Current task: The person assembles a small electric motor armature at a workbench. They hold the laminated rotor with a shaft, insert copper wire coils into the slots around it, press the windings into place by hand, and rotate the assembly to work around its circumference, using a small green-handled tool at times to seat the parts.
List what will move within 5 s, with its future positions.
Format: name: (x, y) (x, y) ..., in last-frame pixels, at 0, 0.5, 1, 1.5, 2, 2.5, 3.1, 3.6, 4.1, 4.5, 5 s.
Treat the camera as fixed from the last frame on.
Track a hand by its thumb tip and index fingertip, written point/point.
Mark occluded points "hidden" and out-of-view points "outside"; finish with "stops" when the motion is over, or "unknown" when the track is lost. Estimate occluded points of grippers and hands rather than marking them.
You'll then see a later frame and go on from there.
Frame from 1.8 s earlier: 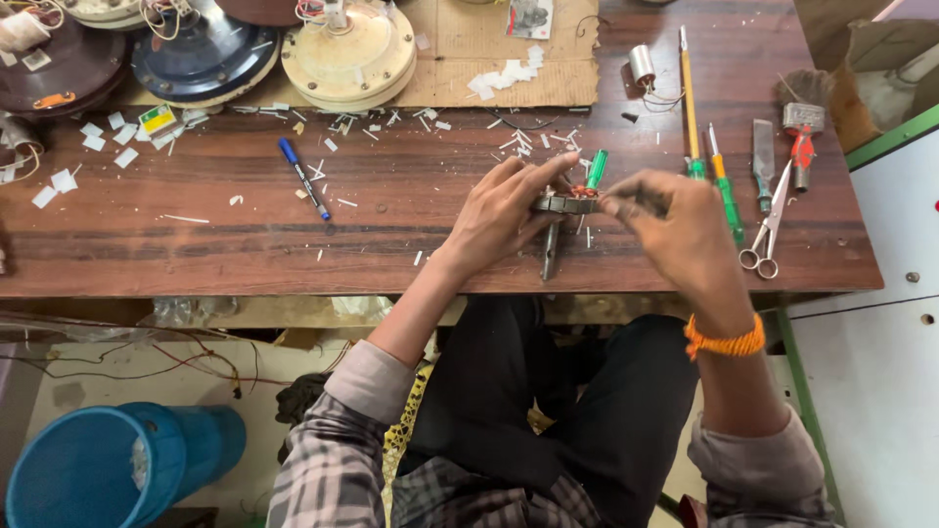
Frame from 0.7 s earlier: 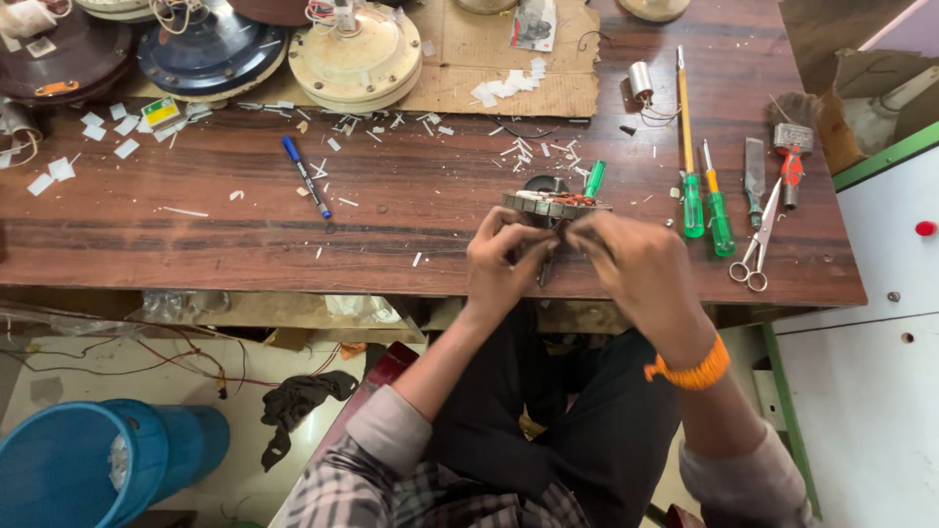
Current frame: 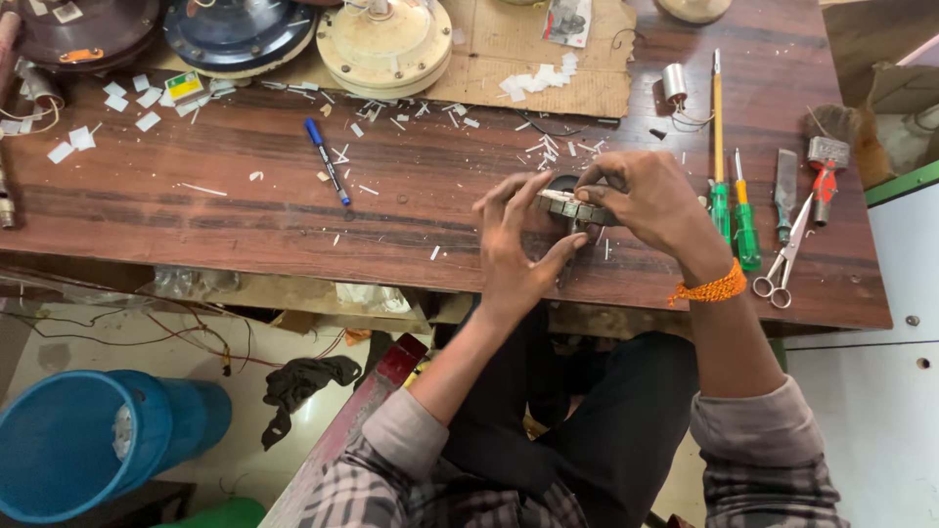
thin metal winding needle tool: (607, 182) (625, 161) (645, 229) (600, 275) (606, 305) (609, 230) (614, 174) (638, 163) (674, 203) (610, 239) (598, 268)
left hand: (578, 238)/(542, 182) (582, 227)/(592, 194) (576, 223)/(590, 193) (550, 242)/(603, 226) (552, 253)/(590, 240) (575, 248)/(570, 241) (572, 231)/(568, 240) (583, 224)/(566, 227) (577, 223)/(605, 147) (568, 221)/(603, 191) (573, 226)/(605, 190)
right hand: (582, 193)/(583, 184) (599, 167)/(608, 155) (615, 233)/(620, 225) (584, 263)/(585, 256) (590, 293)/(586, 279) (587, 224)/(600, 217) (588, 180)/(592, 174) (616, 165)/(626, 160) (641, 198)/(640, 190) (601, 245)/(609, 246) (593, 263)/(586, 249)

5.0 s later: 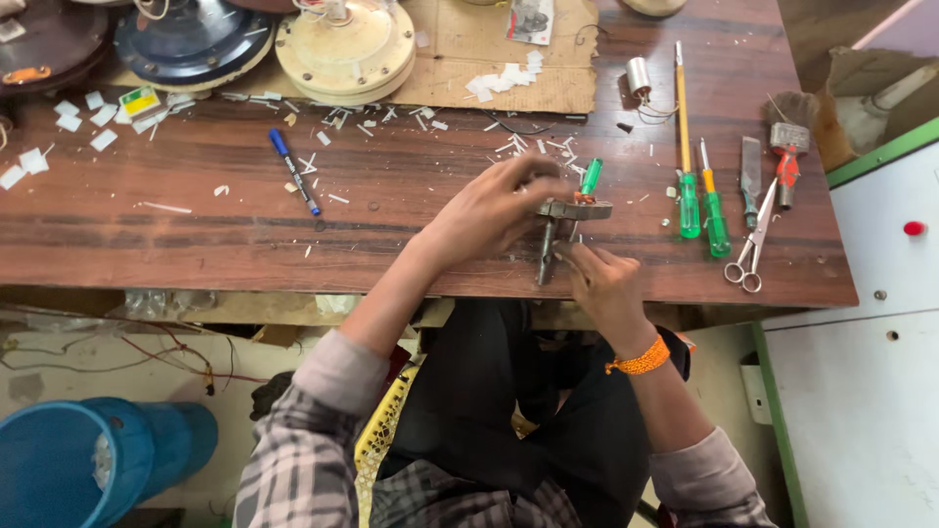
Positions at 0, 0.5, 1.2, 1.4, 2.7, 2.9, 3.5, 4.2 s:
thin metal winding needle tool: (574, 264) (605, 284) (579, 173) (600, 159) (614, 277) (604, 269) (595, 164) (621, 217)
left hand: (545, 224)/(573, 188) (531, 247)/(554, 228) (544, 230)/(543, 237) (549, 221)/(545, 227) (539, 247)/(552, 233) (556, 247)/(550, 239) (550, 219)/(546, 223) (557, 227)/(568, 155)
right hand: (569, 260)/(561, 246) (585, 277)/(586, 264) (551, 183)/(559, 179) (575, 171)/(582, 164) (596, 269)/(599, 257) (581, 261)/(589, 251) (573, 171)/(575, 164) (593, 213)/(594, 207)

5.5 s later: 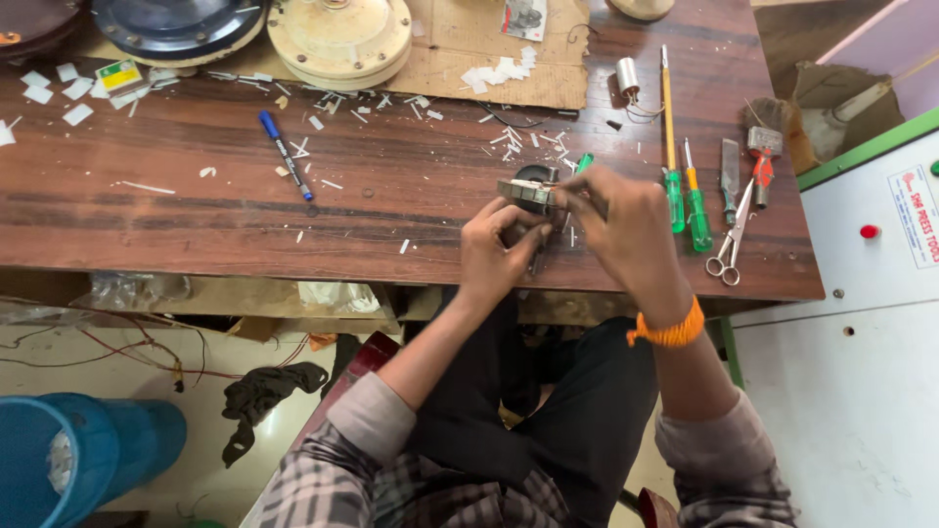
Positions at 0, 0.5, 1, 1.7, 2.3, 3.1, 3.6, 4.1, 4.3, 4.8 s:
thin metal winding needle tool: (585, 198) (595, 152) (654, 166) (579, 258) (581, 182) (627, 191) (565, 260) (602, 278) (586, 212) (589, 159)
left hand: (545, 227)/(536, 220) (546, 207)/(545, 201) (554, 212)/(579, 149) (539, 225)/(560, 214) (545, 215)/(539, 217) (558, 210)/(584, 147) (522, 222)/(576, 216) (538, 228)/(538, 220) (541, 221)/(533, 217) (542, 221)/(534, 221)
right hand: (562, 197)/(571, 189) (572, 156)/(577, 150) (618, 167)/(618, 164) (565, 250)/(564, 243) (551, 175)/(565, 170) (596, 188)/(600, 183) (552, 256)/(553, 248) (580, 274)/(582, 262) (564, 212)/(574, 202) (560, 165)/(569, 158)

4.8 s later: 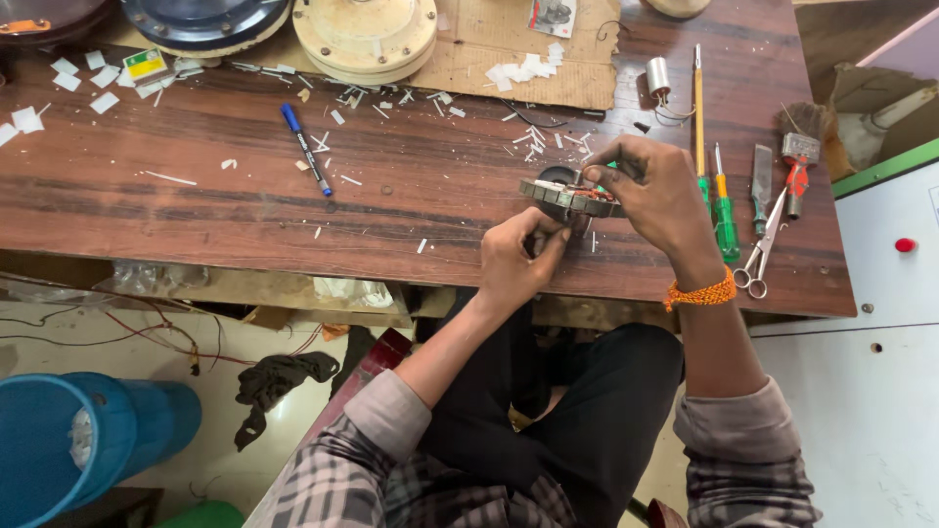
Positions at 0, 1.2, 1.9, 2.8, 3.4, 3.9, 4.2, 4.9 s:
laminated motor armature with shaft and copper coils: (572, 199) (587, 205) (594, 156) (588, 157) (582, 165) (579, 201) (587, 201) (576, 199)
thin metal winding needle tool: (616, 167) (627, 253) (610, 238) (589, 248) (592, 268) (608, 246) (589, 252) (595, 260)
left hand: (564, 229)/(556, 229) (574, 218)/(615, 159) (580, 154)/(608, 89) (568, 171)/(591, 77) (561, 180)/(576, 76) (552, 209)/(580, 123) (560, 215)/(576, 133) (539, 247)/(591, 226)
right hand: (586, 173)/(595, 165) (601, 254)/(607, 247) (594, 229)/(608, 235) (576, 247)/(576, 235) (572, 259)/(579, 255) (580, 226)/(607, 237) (573, 233)/(582, 230) (589, 241)/(591, 230)

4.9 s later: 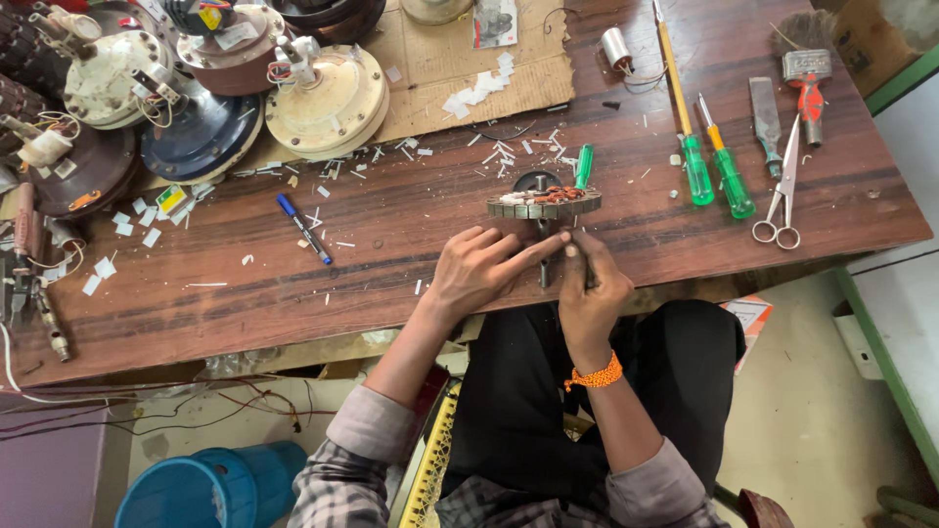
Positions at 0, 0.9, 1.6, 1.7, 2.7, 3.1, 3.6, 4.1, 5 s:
thin metal winding needle tool: (584, 261) (585, 264) (569, 154) (581, 145) (572, 228) (587, 285) (561, 210) (563, 170) (627, 178)
left hand: (525, 262)/(564, 230) (519, 249)/(529, 231) (539, 225)/(538, 230) (544, 218)/(540, 221) (542, 224)/(539, 155) (522, 246)/(551, 230) (543, 242)/(539, 233) (545, 239)/(548, 236) (549, 224)/(530, 145)
right hand: (572, 244)/(572, 231) (568, 261)/(569, 248) (544, 165)/(551, 154) (557, 157)/(564, 149) (572, 241)/(563, 237) (570, 278)/(563, 267) (536, 210)/(545, 201) (536, 189)/(544, 186) (591, 191)/(599, 182)

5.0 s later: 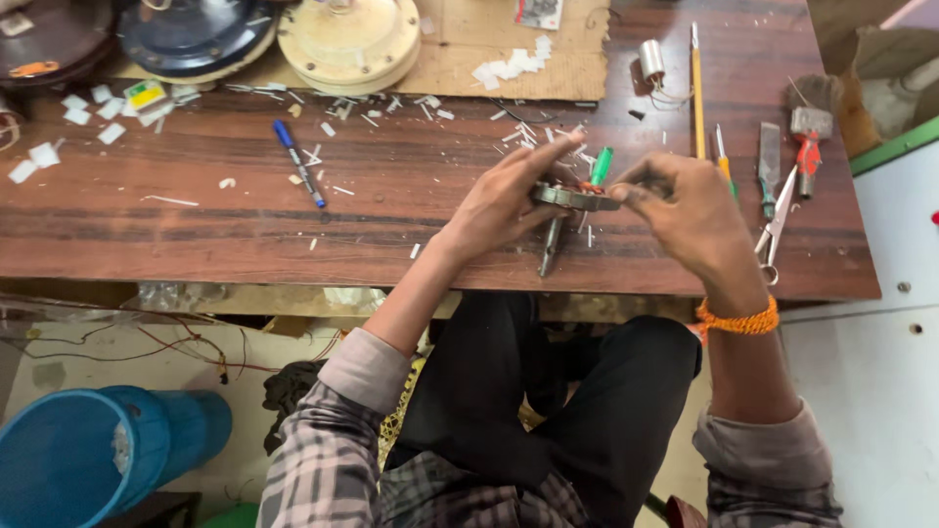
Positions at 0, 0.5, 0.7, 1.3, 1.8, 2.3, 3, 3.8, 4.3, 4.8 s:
thin metal winding needle tool: (650, 186) (584, 230) (587, 263) (592, 206) (590, 165) (630, 158) (600, 232) (625, 277) (593, 171) (631, 157)
left hand: (564, 214)/(573, 131) (542, 213)/(589, 183) (544, 230)/(572, 222) (561, 233)/(556, 223) (558, 223)/(556, 229) (552, 210)/(543, 202) (560, 213)/(573, 135) (555, 244)/(563, 225) (562, 230)/(559, 235) (559, 214)/(556, 220)
right hand: (613, 191)/(621, 185) (576, 231)/(573, 225) (568, 256)/(568, 248) (565, 201)/(579, 193) (561, 174)/(574, 174) (604, 164)/(618, 162) (577, 226)/(586, 217) (610, 277)/(611, 264) (567, 166)/(575, 161) (600, 162)/(605, 159)

